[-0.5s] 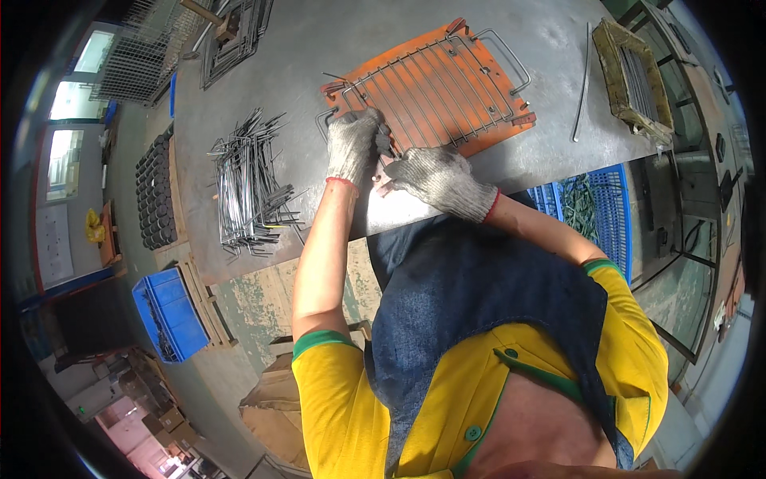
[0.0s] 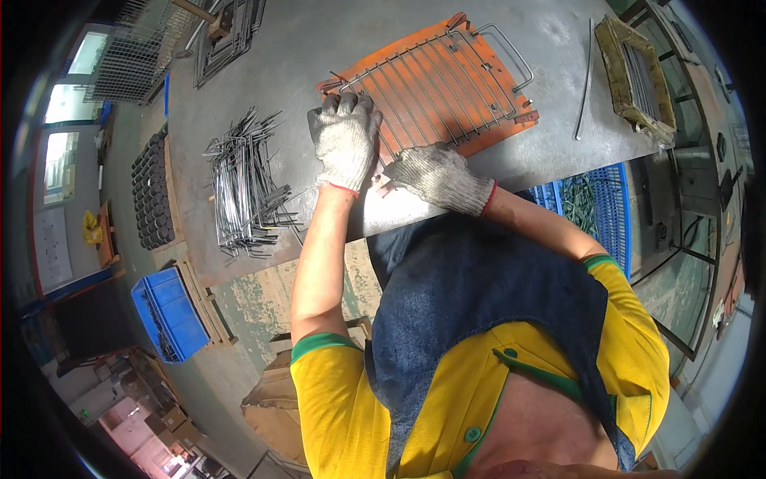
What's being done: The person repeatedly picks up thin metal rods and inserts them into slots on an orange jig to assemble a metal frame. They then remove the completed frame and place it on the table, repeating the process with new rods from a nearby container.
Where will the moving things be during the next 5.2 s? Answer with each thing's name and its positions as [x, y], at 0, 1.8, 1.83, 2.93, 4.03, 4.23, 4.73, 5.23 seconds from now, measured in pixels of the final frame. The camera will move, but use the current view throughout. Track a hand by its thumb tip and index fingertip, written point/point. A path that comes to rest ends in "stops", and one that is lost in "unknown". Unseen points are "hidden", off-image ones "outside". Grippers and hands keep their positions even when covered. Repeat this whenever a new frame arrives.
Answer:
orange jig with wire rack: [429, 93] [416, 102] [421, 102] outside stops
left hand: [377, 115]/[365, 100] [316, 139]/[319, 144] [320, 144]/[328, 152] [397, 74]/[388, 63] [350, 95]/[343, 87] stops
right hand: [397, 184]/[392, 175] [490, 100]/[488, 80] [511, 110]/[509, 98] [508, 130]/[509, 127] [494, 107]/[495, 100] [494, 107]/[494, 100] [489, 107]/[488, 101] [488, 107]/[487, 101]

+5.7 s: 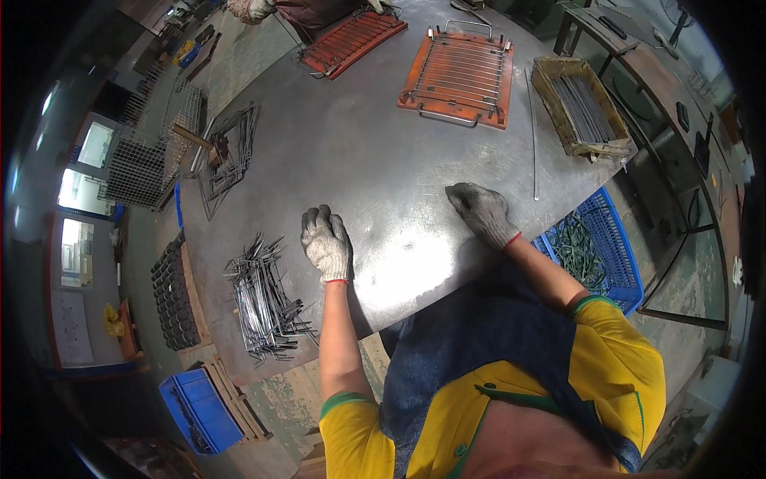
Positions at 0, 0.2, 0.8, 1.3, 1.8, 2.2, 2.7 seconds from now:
left hand: [334, 217]/[327, 211] [333, 218]/[328, 211] [334, 217]/[329, 212] [334, 217]/[328, 211] [334, 218]/[329, 213] [331, 210]/[324, 205] [312, 189]/[304, 189]

